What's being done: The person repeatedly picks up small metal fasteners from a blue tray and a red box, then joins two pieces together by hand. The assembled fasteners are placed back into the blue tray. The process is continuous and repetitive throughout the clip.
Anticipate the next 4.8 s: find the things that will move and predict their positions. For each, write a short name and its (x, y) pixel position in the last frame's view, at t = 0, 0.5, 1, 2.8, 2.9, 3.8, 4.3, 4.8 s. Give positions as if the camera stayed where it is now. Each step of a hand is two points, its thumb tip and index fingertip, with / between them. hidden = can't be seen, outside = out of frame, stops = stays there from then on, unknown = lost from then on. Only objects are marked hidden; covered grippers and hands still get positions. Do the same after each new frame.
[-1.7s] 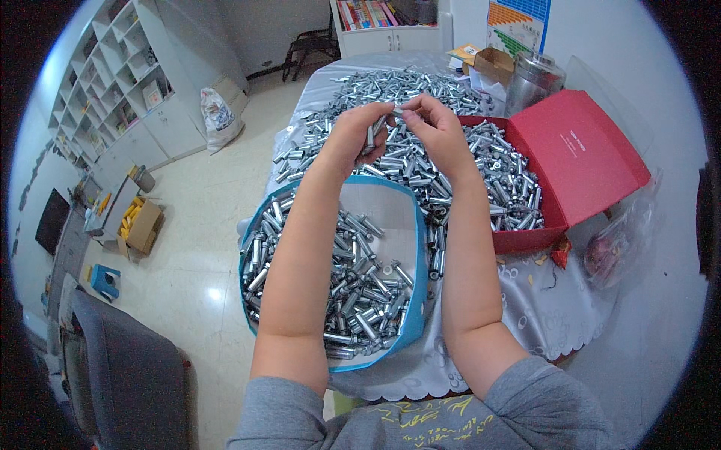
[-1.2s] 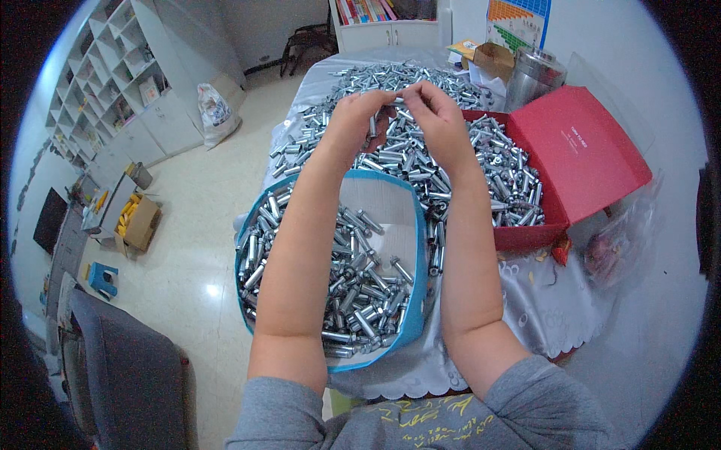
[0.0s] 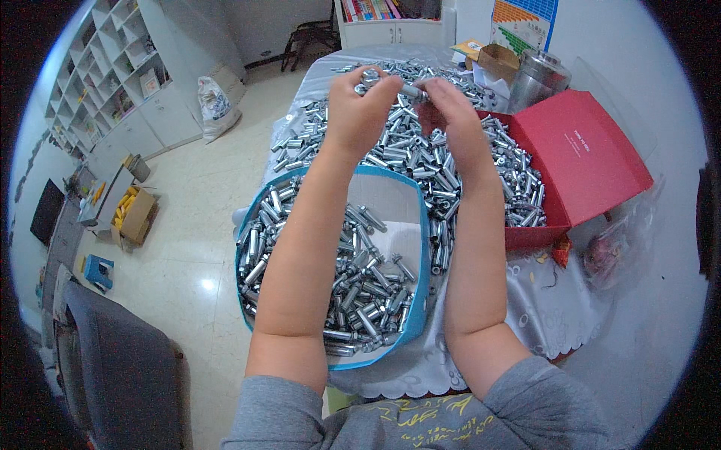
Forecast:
handful of silver expansion bolts: (367, 81) (371, 85) (378, 90) (383, 100) (384, 100) (378, 99) (386, 103) (385, 103)
silver expansion bolt: (410, 91) (408, 98) (413, 101) (407, 119) (409, 116) (401, 116) (409, 122) (410, 118)
left hand: (397, 79)/(394, 89) (396, 86)/(391, 95) (399, 92)/(388, 99) (397, 103)/(383, 97) (397, 103)/(382, 98) (392, 105)/(376, 96) (400, 108)/(383, 104) (396, 106)/(377, 95)
right hand: (423, 77)/(411, 91) (418, 95)/(398, 99) (426, 94)/(415, 98) (417, 100)/(398, 107) (417, 100)/(398, 107) (411, 108)/(403, 99) (411, 111)/(398, 106) (413, 110)/(401, 111)

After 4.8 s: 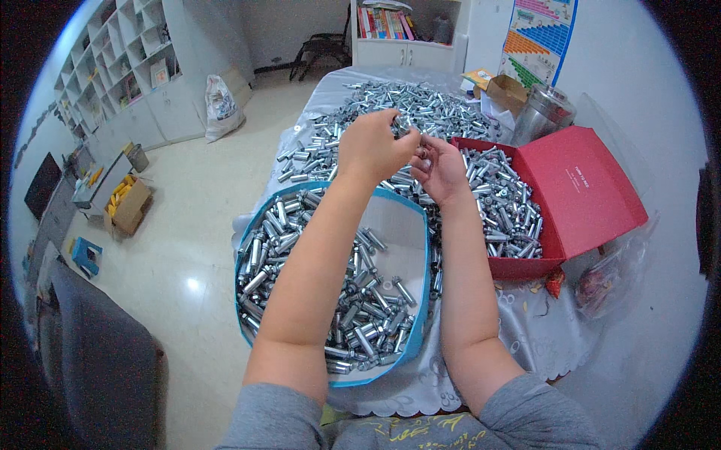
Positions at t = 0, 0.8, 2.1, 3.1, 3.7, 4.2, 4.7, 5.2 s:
handful of silver expansion bolts: (401, 127) (388, 138) (341, 100) (384, 201) (386, 202) (374, 197) (360, 190) (362, 193)
left hand: (412, 131)/(394, 118) (408, 142)/(393, 144) (366, 104)/(358, 107) (392, 201)/(386, 195) (394, 203)/(385, 197) (381, 204)/(365, 192) (368, 193)/(355, 180) (374, 197)/(360, 181)
right hand: (425, 136)/(413, 136) (414, 150)/(407, 160) (433, 193)/(414, 173) unknown

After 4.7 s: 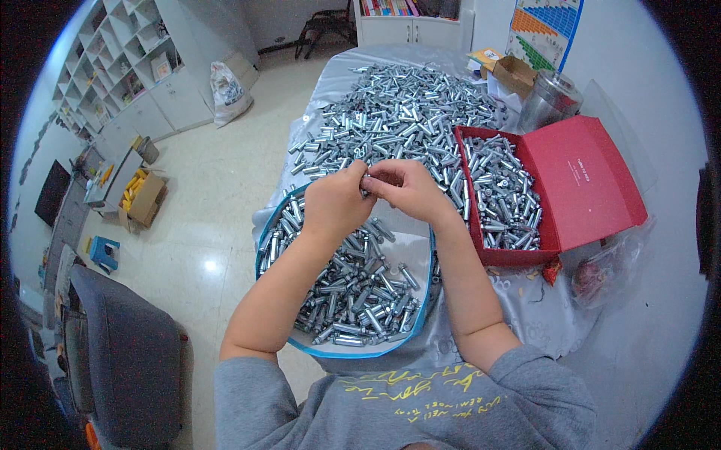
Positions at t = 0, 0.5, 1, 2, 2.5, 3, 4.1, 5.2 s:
right hand: (365, 186)/(366, 184) (370, 184)/(369, 178) (378, 182)/(381, 179) (375, 184)/(380, 183) (376, 178)/(379, 171) (373, 183)/(379, 184) (394, 159)/(387, 168) (400, 164)/(386, 170)

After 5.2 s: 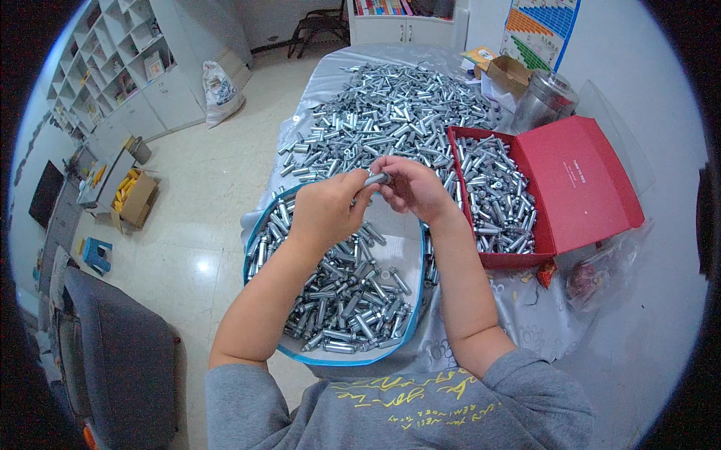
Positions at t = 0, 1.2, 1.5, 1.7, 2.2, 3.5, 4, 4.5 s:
silver expansion bolt: (376, 179) (378, 179) (380, 180) (377, 178) (370, 178) (358, 172) hidden hidden
left hand: (373, 189)/(365, 182) (372, 189)/(365, 181) (375, 192)/(366, 186) (374, 188)/(362, 184) (362, 187)/(353, 184) (358, 176)/(353, 171) (359, 178)/(350, 155) (364, 184)/(353, 161)
right hand: (391, 166)/(377, 172) (382, 155)/(373, 176) (385, 154)/(394, 180) (406, 132)/(407, 137) (381, 182)/(380, 175) (388, 158)/(388, 147) (363, 199)/(359, 188) (363, 194)/(364, 190)

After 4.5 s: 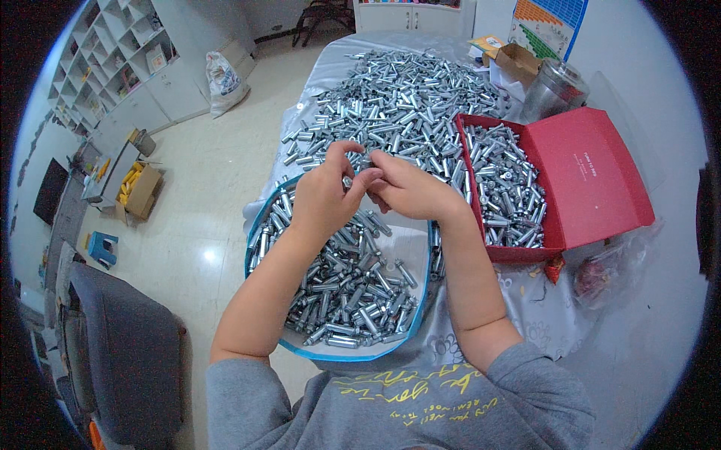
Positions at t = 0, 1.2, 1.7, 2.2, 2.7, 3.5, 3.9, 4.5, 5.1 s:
left hand: (369, 173)/(358, 149) (373, 174)/(361, 171) (368, 168)/(365, 180) (379, 184)/(358, 186) (368, 165)/(359, 191) (380, 180)/(363, 186) stops
right hand: (368, 183)/(369, 180) (387, 146)/(393, 169) (388, 154)/(397, 166) (393, 150)/(401, 173) (391, 157)/(386, 155) (387, 154)/(379, 150) (395, 157)/(386, 148) (382, 159)/(377, 169) (392, 154)/(377, 154)

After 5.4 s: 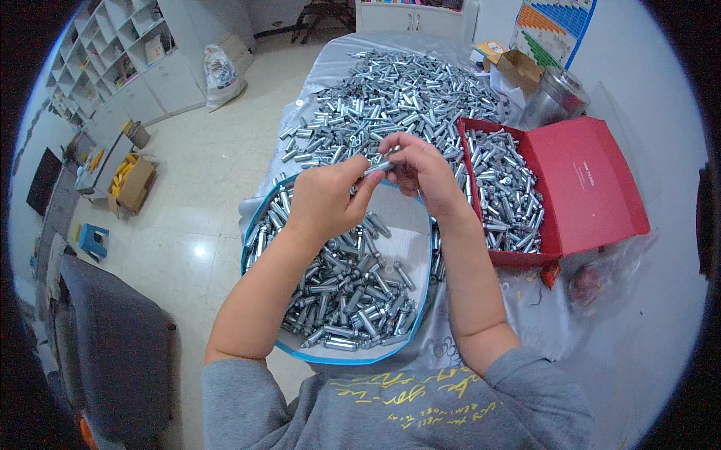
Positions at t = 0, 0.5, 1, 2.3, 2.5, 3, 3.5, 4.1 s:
right hand: (395, 148)/(380, 154) (395, 146)/(383, 149) (391, 165)/(377, 170) (400, 150)/(388, 157) (398, 157)/(383, 156) (392, 158)/(378, 166) stops

